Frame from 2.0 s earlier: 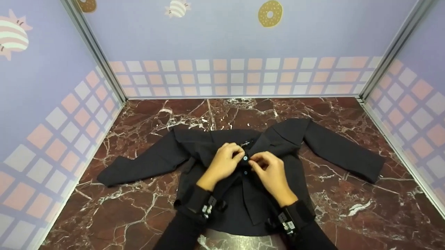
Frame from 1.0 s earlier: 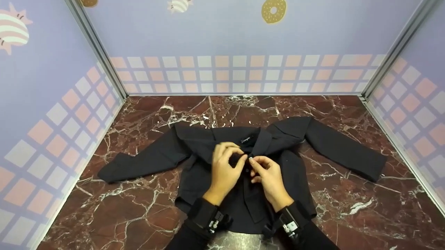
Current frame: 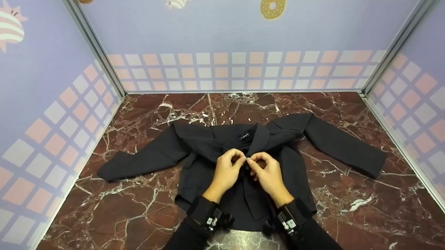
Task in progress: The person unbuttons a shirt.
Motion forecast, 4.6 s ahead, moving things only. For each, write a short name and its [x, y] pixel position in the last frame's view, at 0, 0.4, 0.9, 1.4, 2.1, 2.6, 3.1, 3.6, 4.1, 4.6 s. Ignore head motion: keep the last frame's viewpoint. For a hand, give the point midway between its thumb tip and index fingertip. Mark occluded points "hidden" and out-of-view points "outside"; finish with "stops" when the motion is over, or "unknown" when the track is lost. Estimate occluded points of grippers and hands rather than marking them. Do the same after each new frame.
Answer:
left hand: [244, 155] [244, 154] [245, 155] [241, 150] [244, 157] [240, 152] [227, 142] [243, 155] [240, 115] [239, 115]
right hand: [247, 157] [247, 156] [247, 158] [248, 157] [246, 157] [256, 153] [266, 147] [258, 137] [256, 107] [245, 118]

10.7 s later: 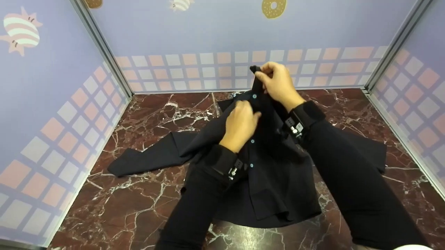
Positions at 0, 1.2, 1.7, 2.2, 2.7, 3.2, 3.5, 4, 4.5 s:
black button-up shirt: [253, 156] [253, 164] stops
left hand: [252, 103] [251, 143] [249, 149] [250, 150] [250, 149] [248, 149] stops
right hand: [254, 74] [253, 144] [251, 150] [253, 150] [253, 150] [251, 152] [250, 153] [251, 152] [253, 151]

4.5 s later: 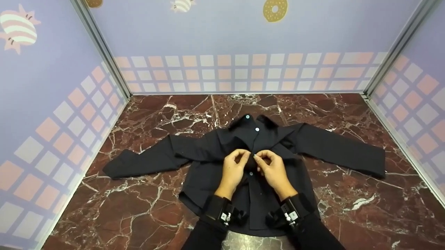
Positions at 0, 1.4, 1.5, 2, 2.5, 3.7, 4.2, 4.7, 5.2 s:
left hand: [248, 150] [228, 141] [228, 139] [239, 107] [245, 111] [246, 149] [248, 153] stops
right hand: [252, 154] [269, 144] [270, 142] [261, 118] [262, 111] [252, 150] [252, 155] [249, 157] [252, 155]

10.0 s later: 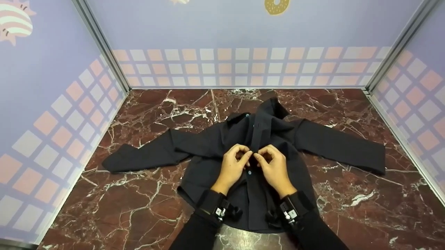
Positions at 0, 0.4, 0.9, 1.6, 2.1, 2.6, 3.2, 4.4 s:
left hand: [249, 149] [249, 148] [248, 149] [230, 132] [248, 141] [246, 142] [247, 146] [247, 146]
right hand: [253, 151] [253, 151] [252, 151] [272, 134] [266, 126] [264, 125] [250, 146] [252, 146]

